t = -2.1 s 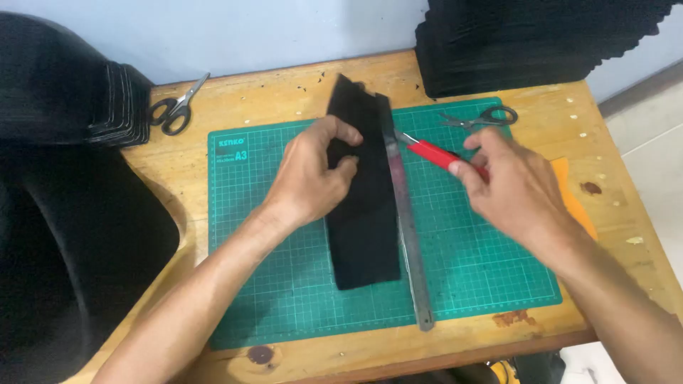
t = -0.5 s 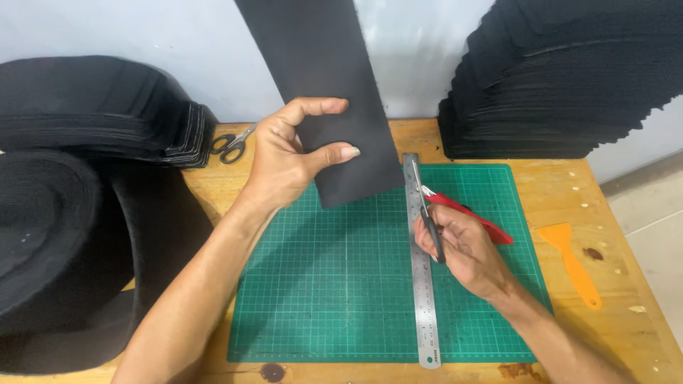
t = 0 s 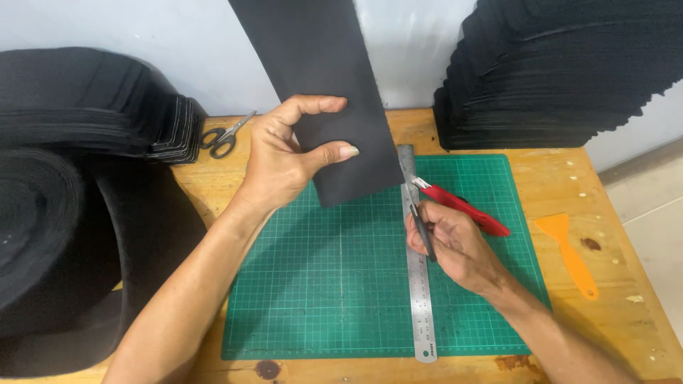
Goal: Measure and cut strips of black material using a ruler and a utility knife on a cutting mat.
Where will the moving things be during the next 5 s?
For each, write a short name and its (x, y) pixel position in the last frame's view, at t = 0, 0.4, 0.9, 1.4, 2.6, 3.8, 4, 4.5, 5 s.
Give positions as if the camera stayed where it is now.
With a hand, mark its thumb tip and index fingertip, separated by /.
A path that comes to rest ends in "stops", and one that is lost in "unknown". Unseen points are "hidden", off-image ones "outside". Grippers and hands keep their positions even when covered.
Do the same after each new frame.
black strip of material: (324, 80) (326, 82) (327, 82) (341, 92) (365, 111) (324, 86) (323, 85) (325, 87) (330, 89)
black-handled scissors: (416, 215) (416, 213) (423, 212) (424, 211) (432, 209) (421, 212) stops
left hand: (352, 148)/(338, 101) (357, 151)/(343, 104) (360, 155)/(346, 107) (364, 161)/(352, 114) (386, 186)/(379, 137) (351, 148)/(334, 103) (351, 147)/(334, 103) (352, 148)/(335, 104) (354, 154)/(340, 109)
right hand: (406, 237)/(407, 241) (406, 232)/(408, 242) (414, 233)/(416, 241) (411, 228)/(415, 242) (413, 221)/(416, 230) (409, 232)/(415, 247) stops

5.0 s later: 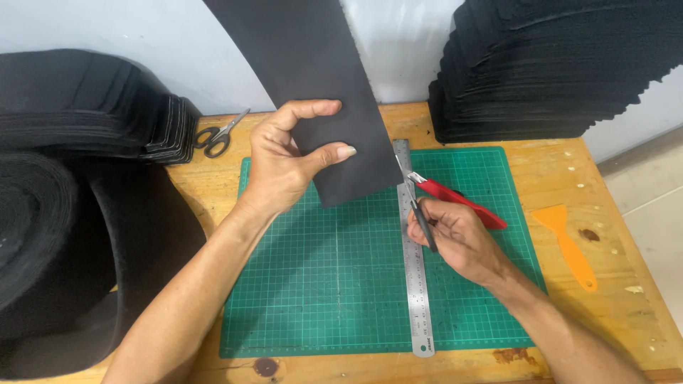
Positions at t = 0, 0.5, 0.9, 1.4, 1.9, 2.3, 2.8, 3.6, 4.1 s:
black strip of material: (318, 84) (330, 93) (340, 104) (351, 114) (359, 132) (357, 128) (366, 135) (368, 137) (373, 152)
black-handled scissors: (417, 208) (418, 208) (423, 209) (423, 206) (423, 203) (427, 200) stops
left hand: (345, 149)/(330, 104) (355, 156)/(341, 109) (364, 164)/(353, 122) (370, 172)/(361, 131) (379, 193)/(375, 150) (379, 189)/(374, 145) (385, 199)/(381, 151) (383, 187)/(378, 142) (384, 194)/(382, 151)
right hand: (405, 227)/(413, 241) (406, 228)/(410, 237) (411, 227)/(413, 235) (403, 225)/(410, 230) (397, 218)/(401, 222) (409, 222)/(408, 227) (414, 218)/(419, 233) (408, 210)/(403, 217) (418, 212)/(420, 226)

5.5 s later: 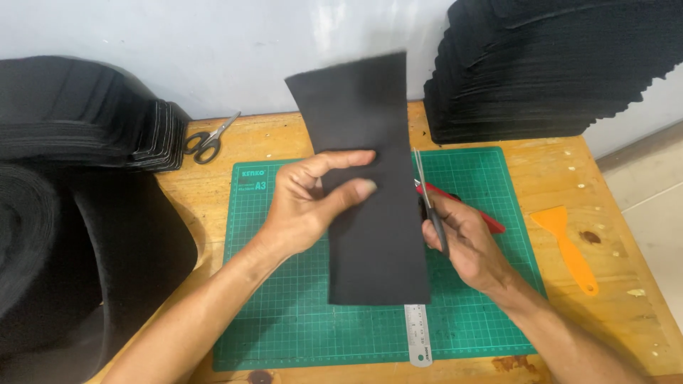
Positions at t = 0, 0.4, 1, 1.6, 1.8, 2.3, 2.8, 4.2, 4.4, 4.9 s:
black strip of material: (366, 179) (358, 177) (372, 188) (374, 196) (375, 195) (370, 199) (376, 208) (376, 218) (381, 227) (389, 232)
left hand: (369, 189)/(367, 152) (358, 178)/(354, 148) (374, 193)/(372, 159) (374, 198)/(373, 165) (377, 200)/(375, 165) (374, 191)/(372, 164) (381, 195)/(375, 167) (372, 185)/(373, 158) (380, 192)/(378, 160) (380, 195)/(376, 159)

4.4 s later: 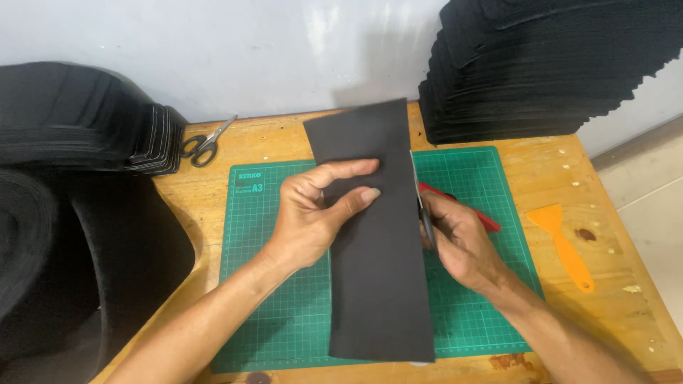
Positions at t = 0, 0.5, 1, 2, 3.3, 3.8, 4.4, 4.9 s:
black strip of material: (376, 227) (384, 232) (390, 248) (389, 253) (379, 237) (367, 206) (297, 102) (296, 105)
black-handled scissors: (423, 208) (428, 207) (429, 198) (435, 207) (447, 179) (412, 203) (422, 203) (414, 205)
left hand: (375, 193)/(372, 161) (374, 196)/(370, 160) (378, 203)/(380, 175) (382, 214)/(382, 171) (369, 194)/(366, 154) (360, 177)/(353, 154) (332, 159)/(315, 115) (329, 162)/(322, 128)
right hand: (399, 221)/(406, 236) (407, 213)/(406, 229) (418, 213)/(419, 232) (416, 215)/(418, 233) (440, 195)/(431, 216) (397, 230)/(410, 212) (417, 225)/(416, 234) (405, 226)/(405, 226)

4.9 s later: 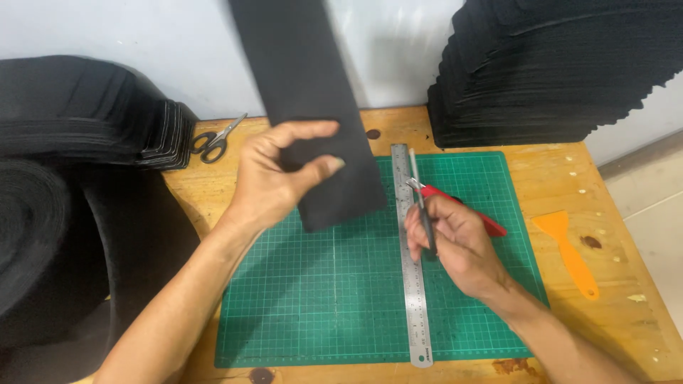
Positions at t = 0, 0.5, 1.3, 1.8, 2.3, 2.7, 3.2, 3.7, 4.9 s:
black strip of material: (309, 105) (344, 130) (290, 85) (296, 89) (299, 91) (296, 92) (299, 94) (299, 93) (308, 97)
black-handled scissors: (422, 207) (431, 203) (410, 219) stops
left hand: (340, 162)/(334, 128) (394, 202)/(389, 174) (348, 161)/(327, 140) (352, 163)/(331, 144) (354, 165)/(335, 146) (355, 165)/(335, 147) (357, 166)/(337, 148) (358, 168)/(338, 149) (364, 173)/(345, 154)
right hand: (412, 227)/(412, 228) (409, 228)/(422, 214) (402, 245)/(411, 253) stops

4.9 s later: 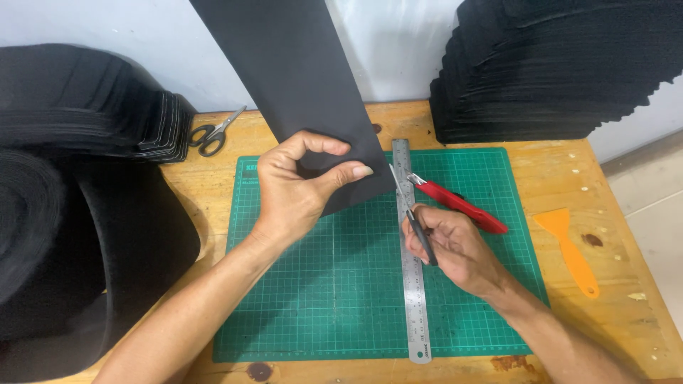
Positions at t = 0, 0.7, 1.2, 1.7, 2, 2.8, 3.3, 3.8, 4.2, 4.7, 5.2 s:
black strip of material: (307, 87) (315, 91) (326, 103) (343, 118) (376, 151) (333, 250) (332, 254) (342, 243) (324, 207) (310, 189) (315, 191)
black-handled scissors: (412, 215) (410, 213) (413, 215) (440, 193) (434, 196) (458, 185) (432, 195) (436, 193) (423, 206) (404, 218) (404, 218)
left hand: (364, 166)/(346, 147) (370, 173)/(351, 151) (376, 182)/(359, 160) (388, 189)/(380, 173) (394, 194)/(391, 176) (371, 203)/(382, 200) (375, 209)/(351, 183) (407, 218)/(390, 189) (374, 188)/(374, 177) (355, 170)/(348, 159) (360, 174)/(354, 162)
right hand: (402, 240)/(408, 252) (399, 242)/(406, 250) (400, 239)/(406, 245) (426, 208)/(426, 220) (401, 217)/(423, 213) (430, 213)/(444, 189) (417, 219)/(437, 202) (414, 217)/(438, 201) (411, 229)/(408, 223) (404, 239)/(402, 250) (401, 235)/(400, 247)

